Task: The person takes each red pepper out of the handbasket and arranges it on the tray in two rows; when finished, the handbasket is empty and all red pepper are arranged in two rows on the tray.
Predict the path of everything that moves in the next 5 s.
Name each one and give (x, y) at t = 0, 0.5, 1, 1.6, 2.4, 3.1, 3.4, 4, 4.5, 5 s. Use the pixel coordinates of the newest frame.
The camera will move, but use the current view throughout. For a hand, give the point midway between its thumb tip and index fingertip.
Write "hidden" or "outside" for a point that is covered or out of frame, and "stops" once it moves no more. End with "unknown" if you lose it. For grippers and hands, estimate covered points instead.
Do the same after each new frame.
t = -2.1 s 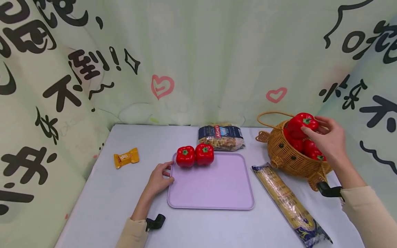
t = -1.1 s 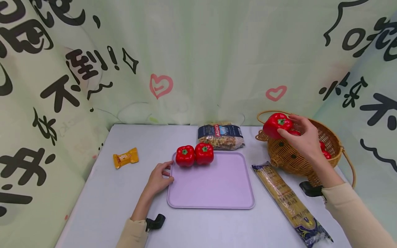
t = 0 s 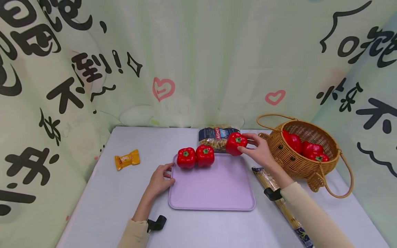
red bell pepper: (236, 144) (229, 151) (226, 155) stops
right hand: (244, 141) (238, 145) (234, 150) (233, 151) (233, 150) (237, 147) (245, 143) (261, 135) (275, 125) (287, 122)

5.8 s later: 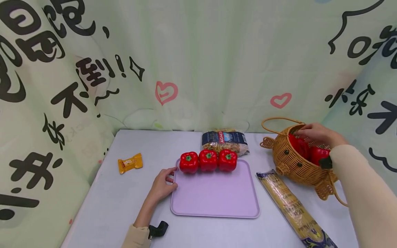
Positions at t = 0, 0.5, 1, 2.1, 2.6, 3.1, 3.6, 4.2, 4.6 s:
red bell pepper: (293, 140) (295, 142) (296, 143) hidden (303, 141) (303, 140) (303, 140) (307, 140) (310, 141)

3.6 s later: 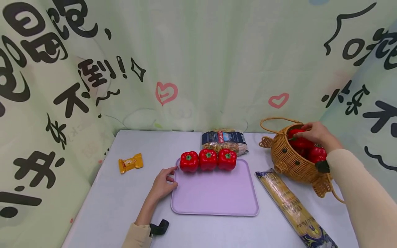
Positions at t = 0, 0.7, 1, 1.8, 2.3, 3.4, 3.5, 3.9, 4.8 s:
red bell pepper: (300, 138) (304, 139) (307, 139) (307, 130) (286, 140) (252, 160) (250, 160) (248, 161) (245, 161)

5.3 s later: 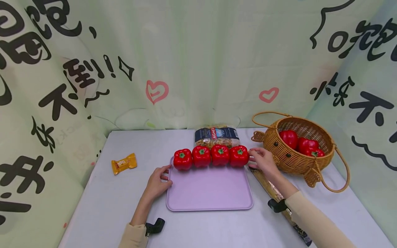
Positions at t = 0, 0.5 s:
right hand: (255, 149) (261, 143)

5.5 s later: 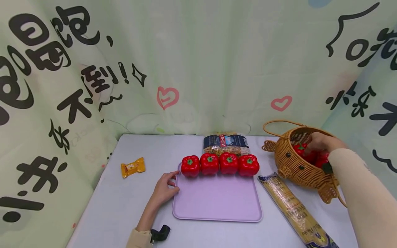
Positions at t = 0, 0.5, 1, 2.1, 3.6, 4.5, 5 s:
red bell pepper: hidden (304, 147) (305, 144) (307, 140) (265, 152) (232, 164) (218, 172)

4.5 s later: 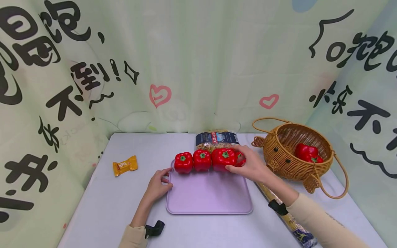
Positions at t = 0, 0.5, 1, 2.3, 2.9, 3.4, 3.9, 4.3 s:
red bell pepper: (224, 159) (211, 167) (201, 174) (184, 180) stops
right hand: (233, 156) (220, 164) (209, 171) (193, 178) stops

